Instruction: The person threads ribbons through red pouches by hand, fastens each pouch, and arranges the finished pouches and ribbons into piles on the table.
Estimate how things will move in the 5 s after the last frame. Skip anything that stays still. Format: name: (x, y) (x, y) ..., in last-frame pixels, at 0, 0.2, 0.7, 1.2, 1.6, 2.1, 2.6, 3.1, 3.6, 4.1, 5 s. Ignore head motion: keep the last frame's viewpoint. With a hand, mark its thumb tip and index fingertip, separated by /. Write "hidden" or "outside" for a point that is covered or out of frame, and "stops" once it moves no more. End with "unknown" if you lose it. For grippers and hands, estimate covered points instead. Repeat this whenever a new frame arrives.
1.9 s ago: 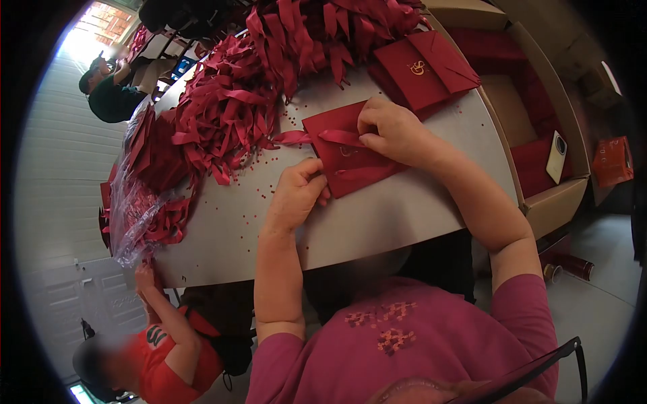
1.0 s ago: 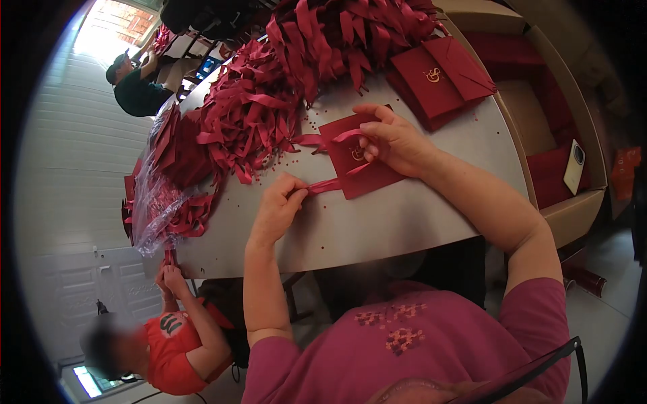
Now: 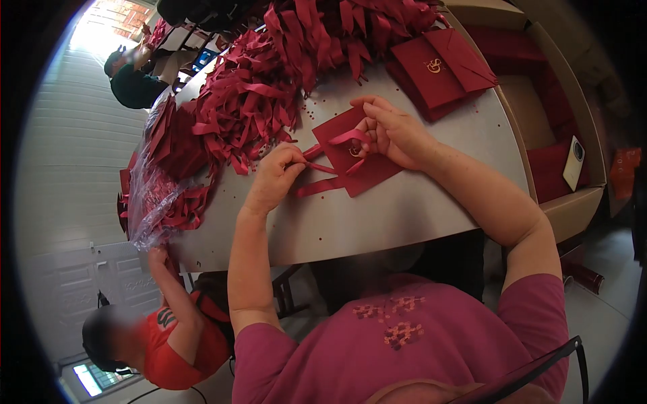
red paper pouch with gold logo: (358, 149) (358, 146) (364, 144) (368, 140) (369, 138) (347, 110) (352, 113) (339, 108) (316, 108) (338, 102) outside
red satin ribbon: (329, 162) (324, 170) (319, 169) (329, 168) (321, 180) (317, 174) (333, 168) (348, 167) (342, 147) (361, 150) hidden
red paper pouch with gold logo: (443, 67) (443, 67) (443, 67) (443, 67) (443, 67) (443, 67) (443, 67) (443, 67) (439, 75) (450, 112) (446, 119)
left hand: (302, 167)/(300, 164) (289, 181)/(287, 178) (278, 186)/(277, 185) (320, 127)/(324, 113) (329, 140)/(326, 128) (318, 124)/(315, 115) (271, 112)/(316, 115) (311, 123)/(315, 117) (289, 119)/(291, 118) (301, 121)/(308, 115) outside
right hand: (367, 106)/(351, 108) (360, 113)/(349, 111) (353, 135)/(346, 127) (356, 131)/(343, 130) (350, 157)/(350, 146) (353, 161)/(339, 135) (366, 147)/(351, 125) (373, 146)/(349, 110) (439, 65)/(452, 34) (451, 104)/(462, 61) (450, 112)/(468, 69)

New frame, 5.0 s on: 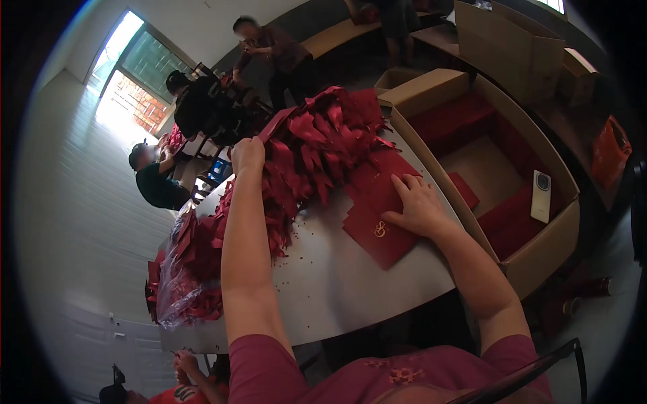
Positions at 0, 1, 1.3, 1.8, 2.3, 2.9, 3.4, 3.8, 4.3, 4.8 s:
red paper pouch with gold logo: (276, 125) (287, 118) (273, 113) (252, 105) (263, 98) hidden hidden hidden hidden hidden
left hand: (253, 139)/(253, 145) (277, 129)/(276, 127) (263, 127)/(265, 125) (234, 123)/(231, 116) (244, 110)/(245, 106) (267, 134)/(264, 135) (269, 133)/(270, 132) (261, 203)/(270, 197) outside outside
right hand: (387, 216)/(398, 175) (387, 218)/(400, 176) (386, 217)/(399, 176) (386, 218)/(399, 176) (386, 217)/(399, 176) (386, 218)/(399, 176) (387, 218)/(399, 176) (386, 217)/(399, 176) (399, 191)/(405, 168) (386, 229)/(399, 189)

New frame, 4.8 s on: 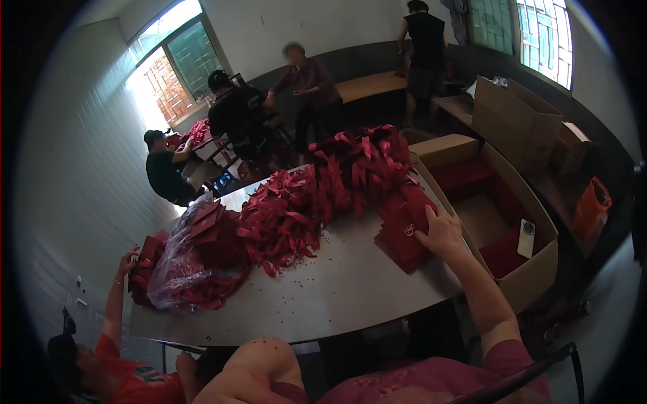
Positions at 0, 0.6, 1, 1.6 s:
red paper pouch with gold logo: (413, 226) (366, 258) (366, 253) (348, 278)
left hand: (234, 393)/(251, 378) (207, 372)/(217, 356) (214, 363)/(226, 348) (216, 248)/(225, 247)
right hand: (416, 236)/(429, 209) (371, 265)/(376, 240) (372, 256)/(379, 231) (321, 235)/(321, 233)

